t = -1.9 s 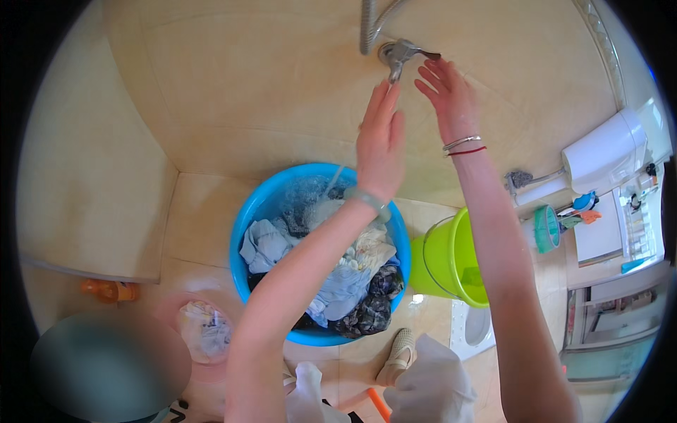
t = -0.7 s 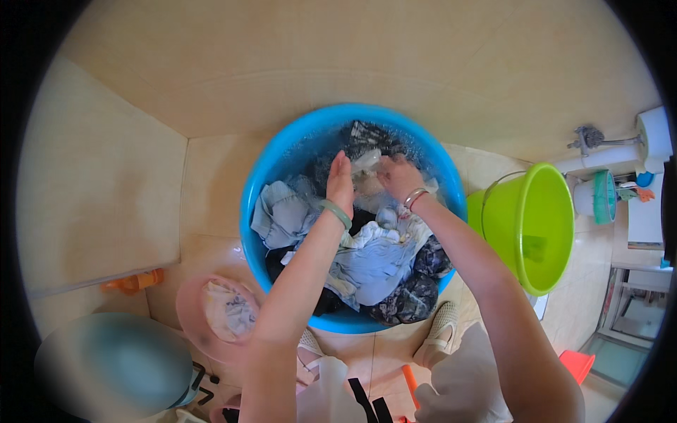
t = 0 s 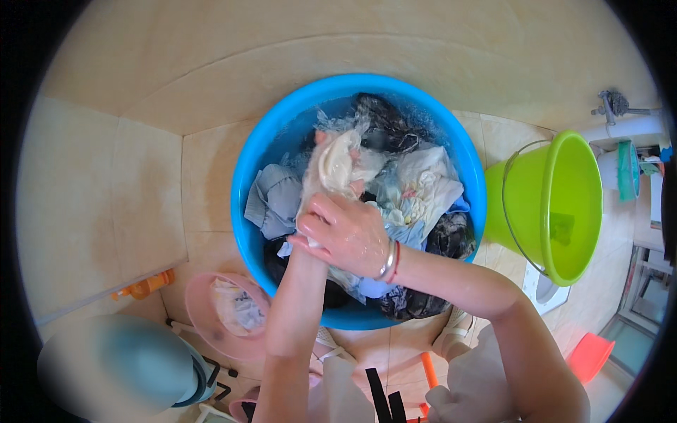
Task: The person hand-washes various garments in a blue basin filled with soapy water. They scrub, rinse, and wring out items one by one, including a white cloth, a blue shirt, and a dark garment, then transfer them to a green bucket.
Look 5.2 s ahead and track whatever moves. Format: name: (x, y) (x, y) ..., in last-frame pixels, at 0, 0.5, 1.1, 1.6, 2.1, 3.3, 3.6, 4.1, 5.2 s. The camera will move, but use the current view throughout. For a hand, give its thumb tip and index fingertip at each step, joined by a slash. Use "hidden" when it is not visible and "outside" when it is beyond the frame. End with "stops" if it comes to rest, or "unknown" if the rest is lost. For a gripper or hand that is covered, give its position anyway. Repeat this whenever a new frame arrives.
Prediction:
small white cloth: (334, 169) (330, 153) (331, 183) (339, 163) (330, 160) (345, 156) (346, 192) (388, 192) (430, 237)
left hand: (322, 138)/(346, 139) (302, 155)/(307, 146) (311, 138)/(331, 146) (301, 152)/(314, 145) (312, 152)/(325, 143) (325, 164)/(318, 150) (327, 156)/(347, 141) (344, 174)/(368, 156) (417, 171)/(432, 191)
right hand: (305, 236)/(311, 229) (362, 138)/(365, 139) (289, 248)/(297, 242) (357, 136)/(365, 136) (336, 174)/(330, 167) (371, 155)/(362, 146) (376, 188)/(362, 169) (401, 175)/(387, 136) (440, 237)/(438, 240)

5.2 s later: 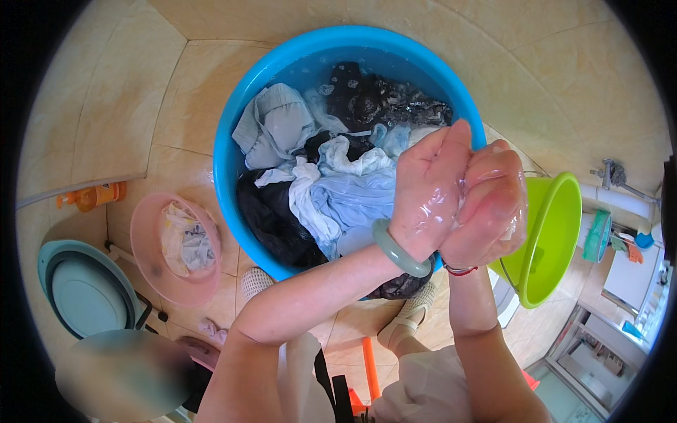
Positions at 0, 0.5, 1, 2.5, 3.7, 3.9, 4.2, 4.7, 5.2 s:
small white cloth: (468, 196) (453, 150) (554, 212) hidden hidden hidden hidden hidden hidden
cream and light blue shirt: (421, 139) (421, 139) (421, 139) (513, 192) (367, 97) (340, 105) (352, 120) (362, 130) (384, 127)
left hand: (461, 132)/(470, 155) (408, 89)/(447, 103) (569, 242)/(566, 193) (415, 226)/(429, 145) (348, 96)/(324, 67) (324, 114)/(315, 89) (330, 111)/(316, 94) (315, 83)/(343, 81) (322, 82)/(345, 83)
right hand: (500, 190)/(471, 204) (518, 136)/(483, 129) (599, 216)/(593, 202) (582, 220)/(579, 177) (388, 101)/(400, 67) (357, 119)/(353, 90) (355, 116)/(360, 106) (308, 213)/(307, 197) (301, 138)/(325, 149)

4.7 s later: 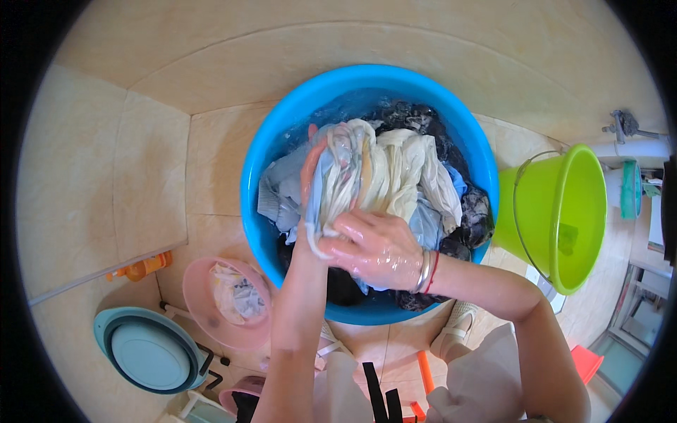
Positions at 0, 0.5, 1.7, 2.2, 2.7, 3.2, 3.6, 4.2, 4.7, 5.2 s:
cream and light blue shirt: (365, 169) (386, 161) (351, 154) (368, 173) (392, 168) (392, 183) (383, 183) (369, 128) (347, 171) (350, 189)
left hand: (312, 138)/(337, 128) (318, 136)/(338, 130) (332, 161)/(317, 140) (312, 131)/(341, 122) (311, 141)/(331, 136) (327, 194)/(314, 182) (360, 215)/(344, 192) (307, 135)/(298, 131) (342, 157)/(331, 133) (323, 140)/(351, 127)
right hand: (335, 256)/(330, 243) (309, 198)/(332, 202) (364, 144)/(367, 138) (326, 263)/(326, 246) (317, 187)/(330, 188) (356, 261)/(347, 252) (402, 245)/(381, 231) (414, 143)/(419, 98) (357, 150)/(365, 137) (325, 268)/(320, 248)

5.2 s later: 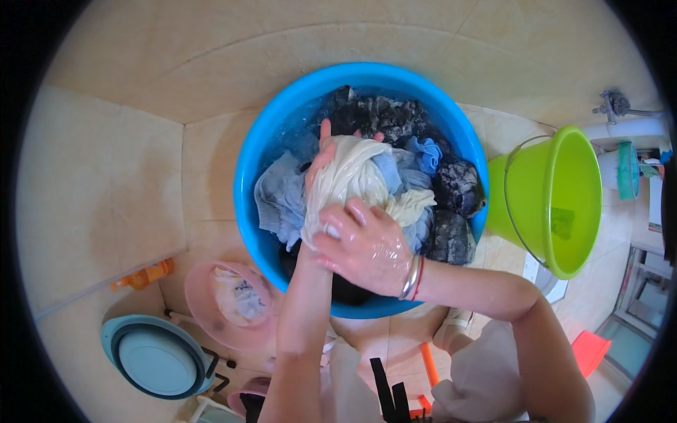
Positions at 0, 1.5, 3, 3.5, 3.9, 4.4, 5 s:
cream and light blue shirt: (349, 178) (350, 165) (357, 157) (348, 173) (347, 161) (346, 145) (359, 144)
left hand: (322, 135)/(347, 123) (334, 144)/(317, 130) (324, 134)/(329, 132) (326, 142)/(321, 133) (311, 134)/(331, 121) (294, 132)/(340, 126) (345, 162)/(325, 129)
right hand: (330, 255)/(324, 235) (368, 143)/(363, 135) (369, 109)/(373, 114) (369, 142)/(361, 133) (342, 221)/(331, 213) (301, 205)/(309, 196) (410, 121)/(417, 113)

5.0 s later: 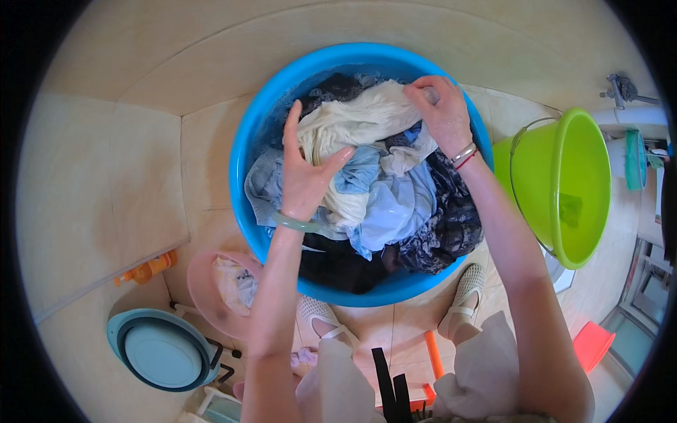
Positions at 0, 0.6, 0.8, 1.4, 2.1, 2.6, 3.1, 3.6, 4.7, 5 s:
cream and light blue shirt: (354, 125) (408, 10) (317, 29) (344, 128) (337, 137) (382, 118) (425, 199) (442, 216) (425, 258) (431, 248)
right hand: (410, 99)/(417, 91) (329, 168)/(362, 70) (369, 76)/(408, 11) (375, 139)/(347, 114) (371, 136)/(355, 115) (418, 125)/(422, 65) (440, 256)/(478, 186) (505, 153)/(424, 136) (403, 170)/(405, 110) (448, 146)/(422, 114)

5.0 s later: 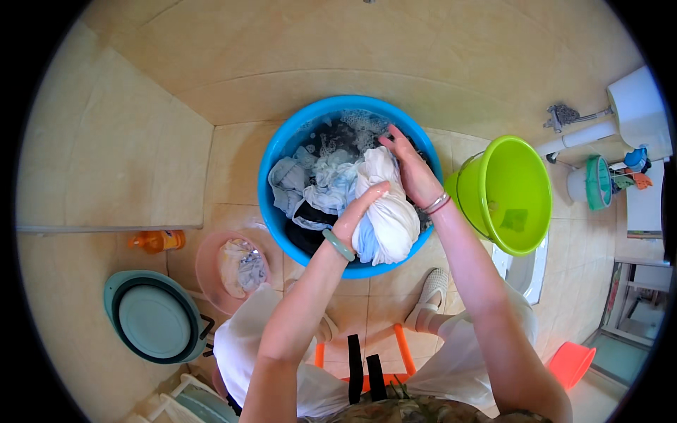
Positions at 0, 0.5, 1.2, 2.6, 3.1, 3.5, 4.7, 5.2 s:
cream and light blue shirt: (383, 209) (370, 221) (358, 226) (383, 213) (375, 213) (374, 198) (394, 211) (374, 206)
left hand: (383, 183)/(396, 185) (356, 185)/(391, 191) (340, 194)/(370, 197) (409, 185)/(413, 177) (395, 198)/(387, 180) (366, 165)/(382, 167) (413, 240)/(429, 238) (394, 236)/(414, 234)
right hand: (391, 146)/(383, 134) (402, 174)/(380, 174) (365, 268)/(363, 264) (367, 145)/(354, 146) (348, 138)/(352, 152) (354, 158)/(352, 139) (353, 134)/(337, 143) (330, 174)/(336, 181)

